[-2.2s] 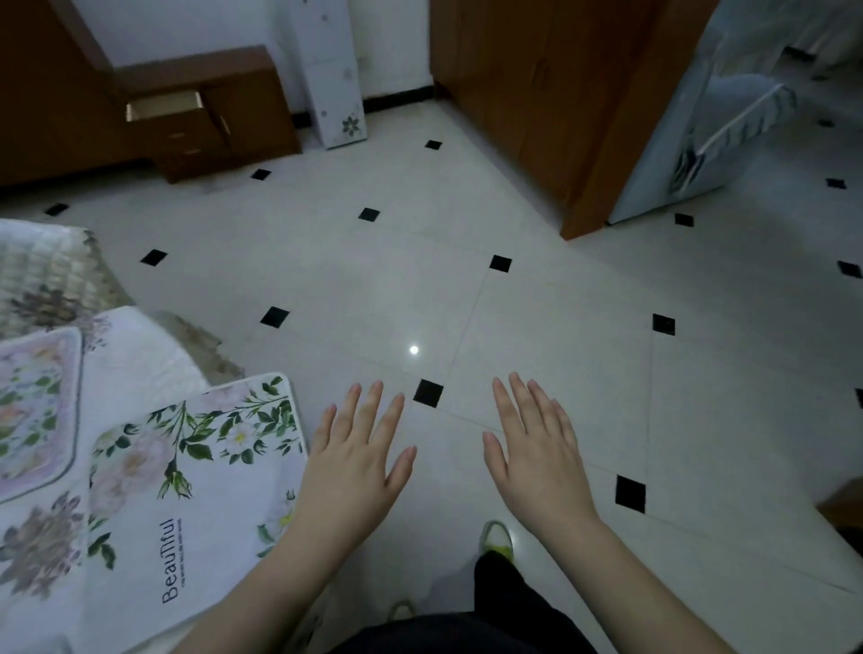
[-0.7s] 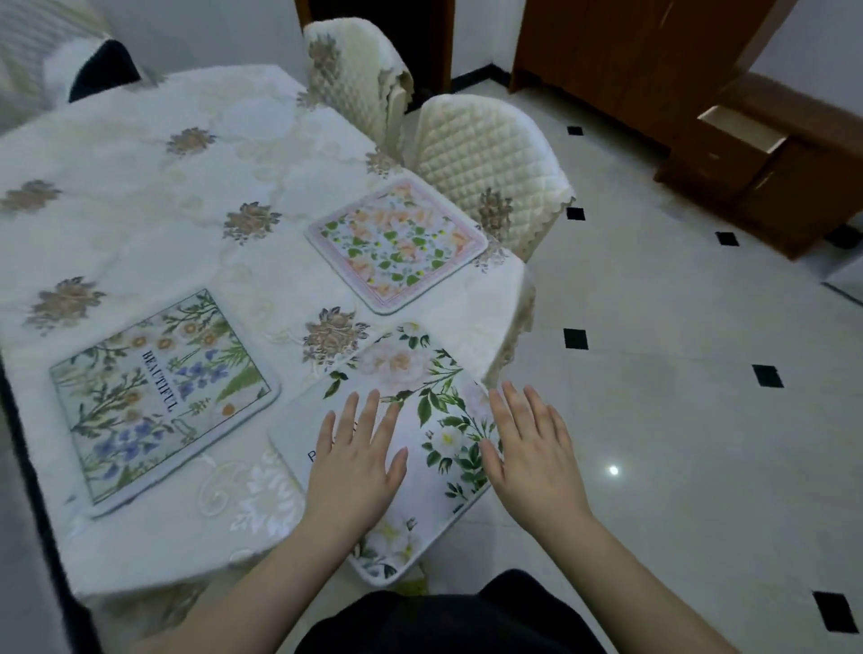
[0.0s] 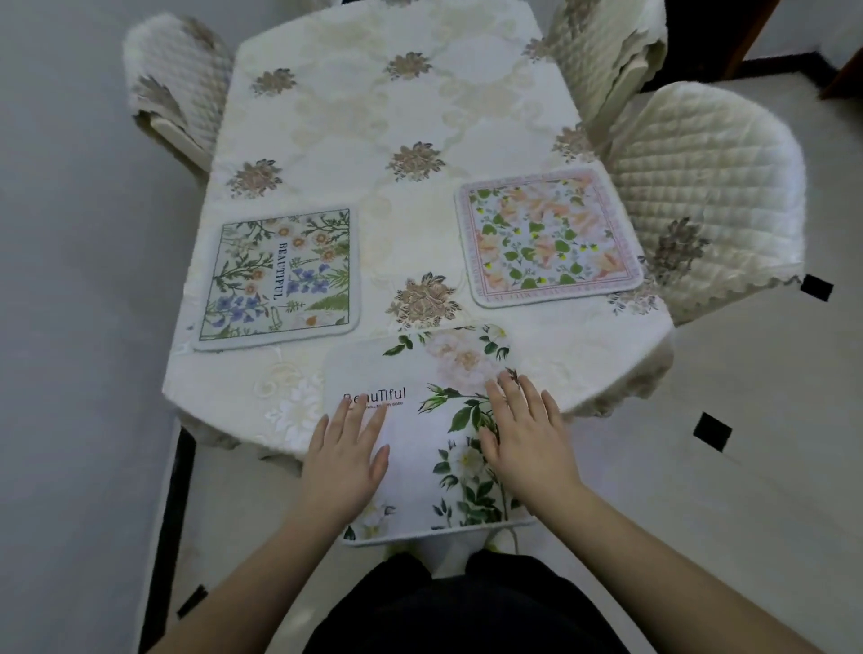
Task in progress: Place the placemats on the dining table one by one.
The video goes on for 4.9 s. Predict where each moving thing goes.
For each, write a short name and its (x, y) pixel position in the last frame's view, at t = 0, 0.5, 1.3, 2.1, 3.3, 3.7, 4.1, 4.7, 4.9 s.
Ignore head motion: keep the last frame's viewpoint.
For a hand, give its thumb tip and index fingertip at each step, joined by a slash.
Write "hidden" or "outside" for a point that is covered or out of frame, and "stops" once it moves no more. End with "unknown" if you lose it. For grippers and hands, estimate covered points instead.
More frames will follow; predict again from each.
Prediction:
white floral placemat with 'Beautiful' text: (429, 425) (429, 425) (429, 425) (425, 429) (396, 442) (426, 469) (376, 540) outside outside
left hand: (383, 446)/(374, 419) (369, 462)/(364, 438) (354, 453)/(355, 444) (354, 454)/(350, 417) (283, 436)/(270, 390) (297, 468)/(276, 424) (228, 583)/(199, 543) outside outside
right hand: (488, 433)/(498, 395) (455, 445)/(471, 418) (495, 430)/(505, 391) (489, 426)/(512, 382) (506, 443)/(524, 395) (542, 454)/(559, 398) (491, 495)/(498, 439) (176, 621)/(165, 558) outside/(7, 629)

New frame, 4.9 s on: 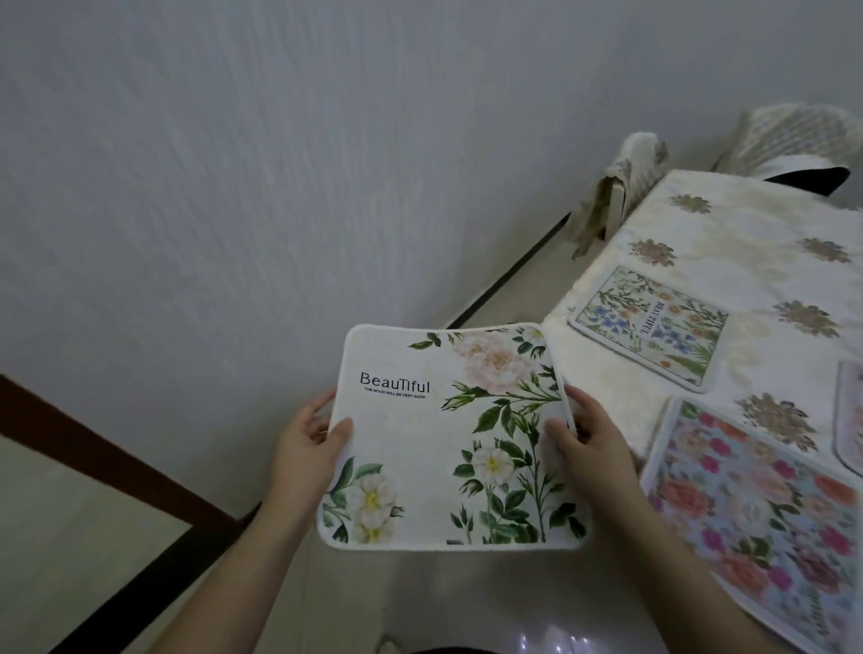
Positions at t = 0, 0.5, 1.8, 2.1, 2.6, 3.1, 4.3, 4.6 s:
white floral placemat with 'Beautiful' text: (452, 433) (395, 382) (455, 226) (464, 204) (511, 179) (554, 159) (638, 134) (666, 133)
left hand: (349, 422)/(342, 391) (299, 374)/(290, 347) (397, 212)/(392, 197) (410, 188)/(408, 174) (465, 159)/(465, 143) (508, 140)/(509, 128) (606, 115)/(611, 106) (637, 112)/(644, 103)
right hand: (552, 419)/(562, 383) (485, 366)/(493, 335) (514, 222)/(525, 208) (521, 204)/(536, 191) (564, 186)/(577, 174) (605, 163)/(618, 156) (681, 140)/(698, 137) (706, 146)/(725, 143)

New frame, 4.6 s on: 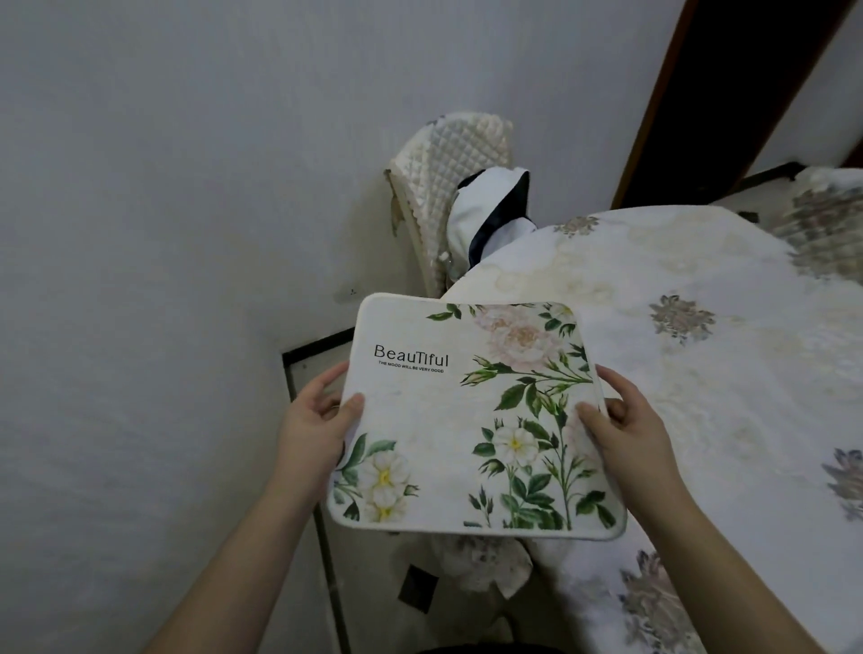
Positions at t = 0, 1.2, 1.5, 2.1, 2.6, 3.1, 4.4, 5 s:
white floral placemat with 'Beautiful' text: (473, 413) (585, 436) (586, 449) (583, 439) stops
left hand: (362, 399)/(352, 368) (530, 355)/(547, 333) (536, 369)/(549, 354) (534, 366)/(549, 358) (536, 378)/(552, 369) (534, 432)/(564, 420) (586, 405)/(613, 401) (603, 378)/(626, 362)
right hand: (581, 403)/(593, 367) (665, 519)/(707, 508) (657, 540)/(681, 532) (644, 525)/(667, 522) (612, 494)/(629, 488) (562, 475)/(591, 461) (603, 428)/(630, 422) (660, 442)/(698, 442)

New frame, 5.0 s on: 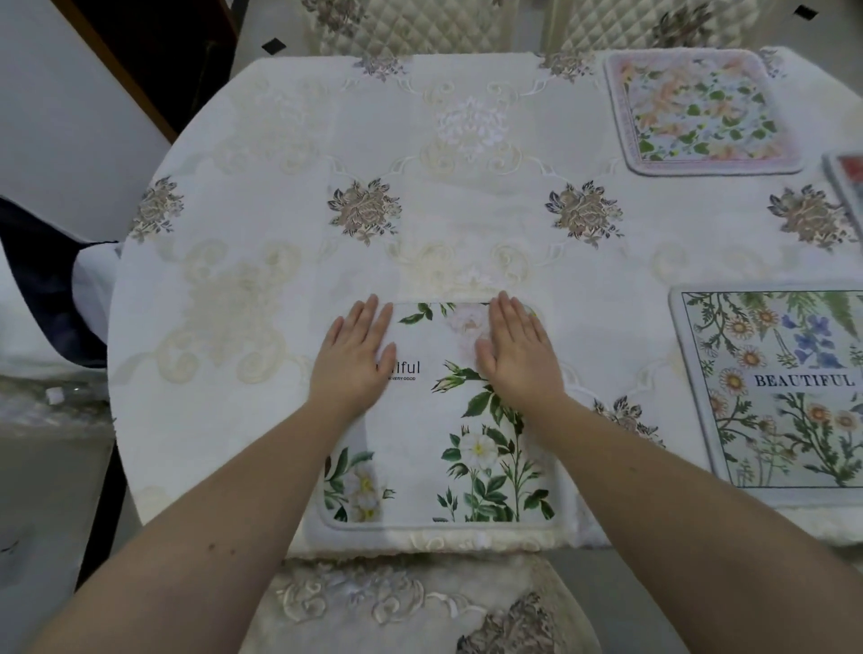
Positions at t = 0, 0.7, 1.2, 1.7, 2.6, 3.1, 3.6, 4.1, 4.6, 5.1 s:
left hand: (390, 343)/(385, 303) (409, 473)/(391, 409) (429, 579)/(432, 523) (514, 566)/(502, 507) outside outside outside outside outside outside
right hand: (484, 338)/(496, 302) (473, 467)/(505, 410) (456, 584)/(481, 532) (601, 625)/(612, 531) outside outside outside outside outside outside

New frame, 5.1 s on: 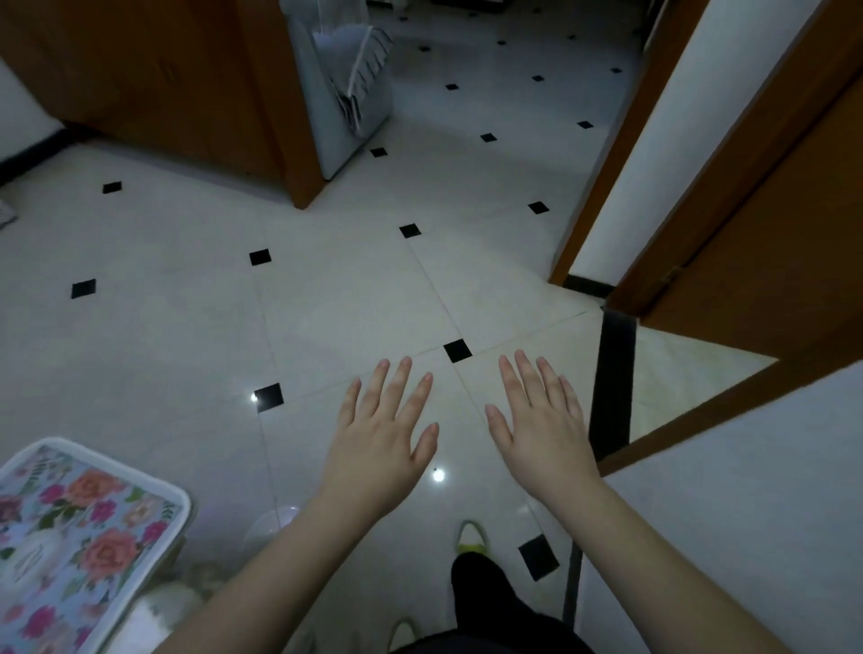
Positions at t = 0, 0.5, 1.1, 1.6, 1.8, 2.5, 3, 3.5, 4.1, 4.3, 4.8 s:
left hand: (428, 424)/(417, 380) (361, 336)/(342, 303) (156, 350)/(125, 329) (30, 381)/outside outside outside outside (60, 582)/(43, 644) (84, 565)/(38, 634) (81, 565)/(31, 632) (93, 578)/(67, 612)
right hand: (493, 402)/(508, 351) (440, 294)/(433, 264) (222, 282)/(218, 257) (78, 304)/(69, 285) (43, 310)/(34, 301) outside outside outside outside outside outside

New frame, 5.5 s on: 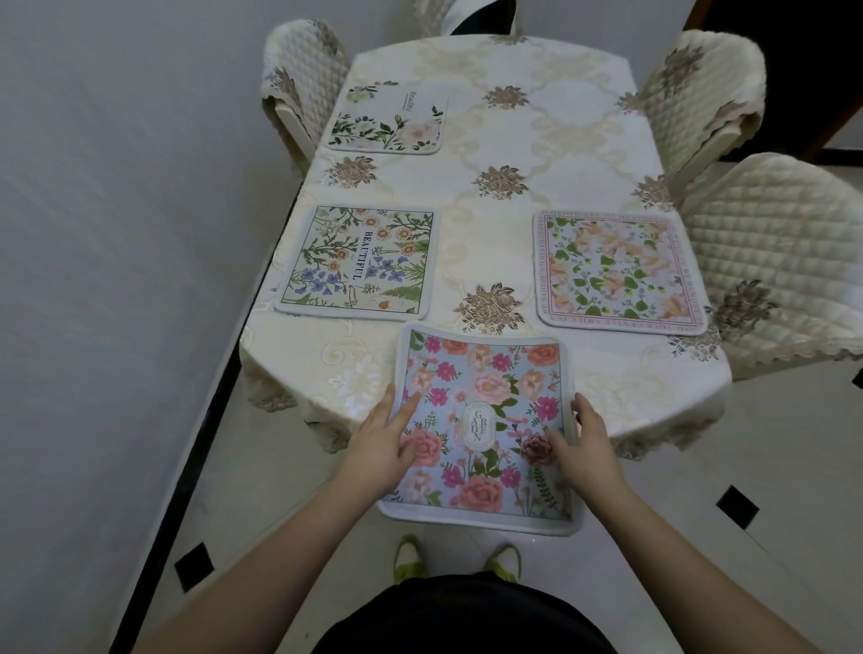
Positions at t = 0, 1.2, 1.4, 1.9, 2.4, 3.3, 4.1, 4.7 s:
blue placemat with pink roses: (479, 426) (479, 412) (490, 402) (581, 440) (811, 575) outside outside outside
left hand: (418, 433)/(416, 388) (397, 391)/(387, 355) (405, 372)/(397, 335) (490, 379)/(488, 340) (701, 463)/(698, 416) outside outside outside
right hand: (547, 430)/(563, 398) (561, 418)/(585, 382) (581, 421)/(610, 385) (693, 495)/(744, 461) outside outside outside outside

